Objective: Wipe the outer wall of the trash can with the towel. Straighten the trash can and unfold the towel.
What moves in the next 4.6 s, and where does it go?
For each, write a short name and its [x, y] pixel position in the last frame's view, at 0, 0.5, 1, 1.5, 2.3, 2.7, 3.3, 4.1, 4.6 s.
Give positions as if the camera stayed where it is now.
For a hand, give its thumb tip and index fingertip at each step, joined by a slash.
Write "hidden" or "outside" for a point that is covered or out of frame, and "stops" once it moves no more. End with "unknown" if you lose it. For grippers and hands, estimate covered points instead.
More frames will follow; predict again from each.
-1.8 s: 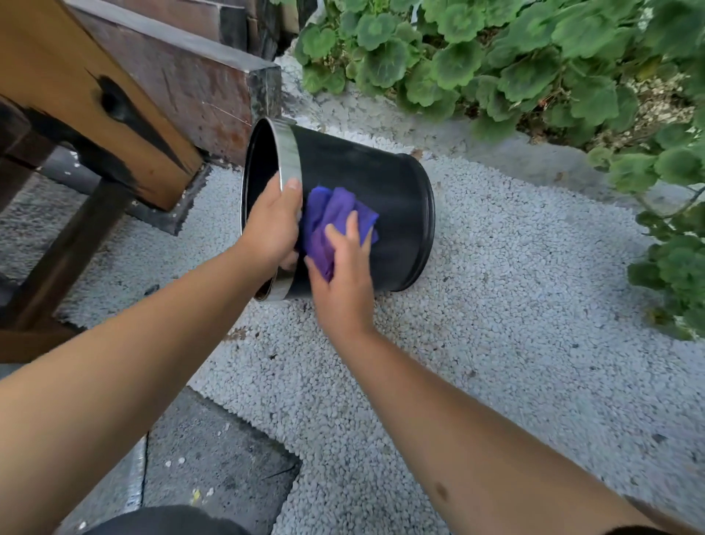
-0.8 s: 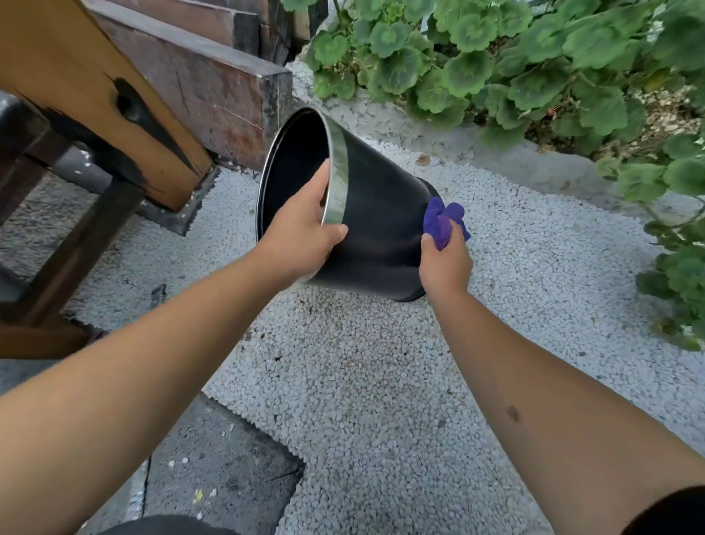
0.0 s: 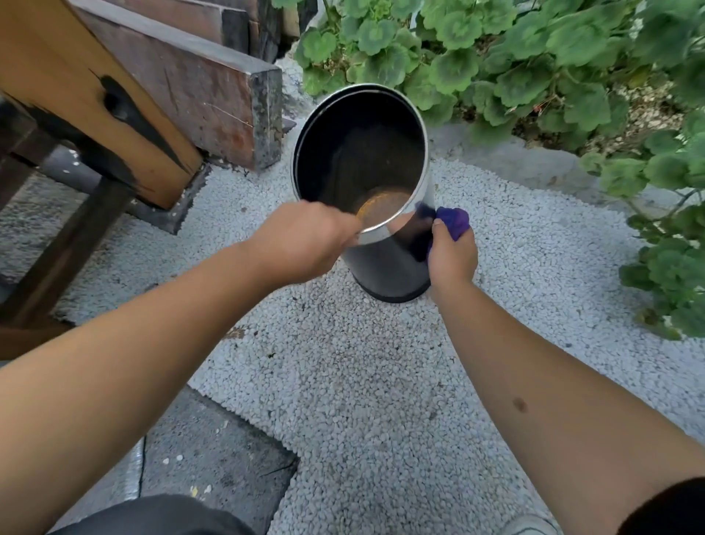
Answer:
black trash can with silver rim: [372, 196] [388, 193] [389, 199] [379, 188] [314, 170] [314, 170] [298, 129] stops
purple towel: [451, 223] [487, 182] [485, 185] [479, 135] [393, 90] [411, 95] [347, 86] [304, 172] [285, 148]
left hand: [344, 236]/[337, 242] [448, 232]/[425, 235] [306, 142]/[291, 137] [288, 160]/[287, 163] [241, 181]/[232, 173] [246, 170]/[229, 170] [321, 33]/[357, 63] [202, 112]/[204, 81] [229, 48]/[247, 9]
right hand: [438, 219]/[439, 227] [477, 162]/[472, 164] [451, 210]/[470, 189] [461, 186]/[454, 155] [397, 124]/[390, 89] [398, 103]/[405, 107] [382, 48]/[341, 53] [461, 137]/[500, 156] [349, 149]/[360, 162]

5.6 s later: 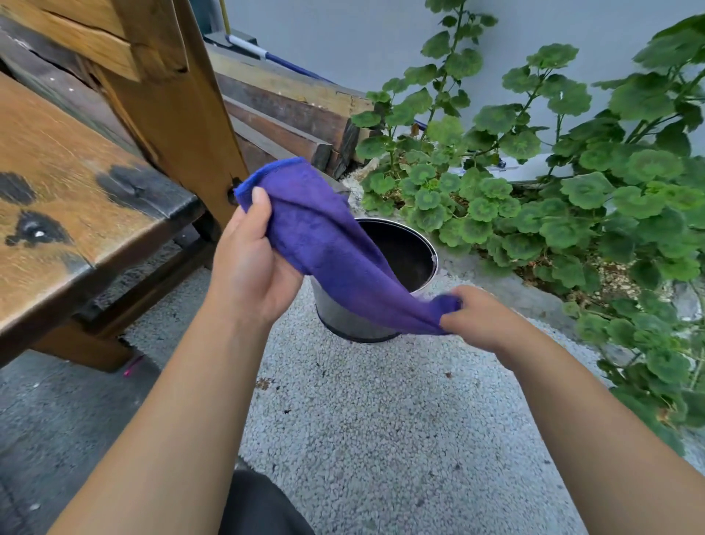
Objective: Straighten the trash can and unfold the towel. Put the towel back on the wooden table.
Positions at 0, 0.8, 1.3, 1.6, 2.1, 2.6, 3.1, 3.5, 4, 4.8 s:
purple towel: [336, 248] [390, 320] [407, 290] [431, 299] outside hidden hidden hidden hidden hidden
left hand: [266, 191]/[297, 183] [344, 234]/[377, 279] [393, 266]/[396, 232] [411, 269]/[427, 250] outside unknown
right hand: [438, 327]/[433, 311] [380, 296]/[367, 280] [444, 268]/[459, 237] [454, 281]/[441, 255] outside unknown

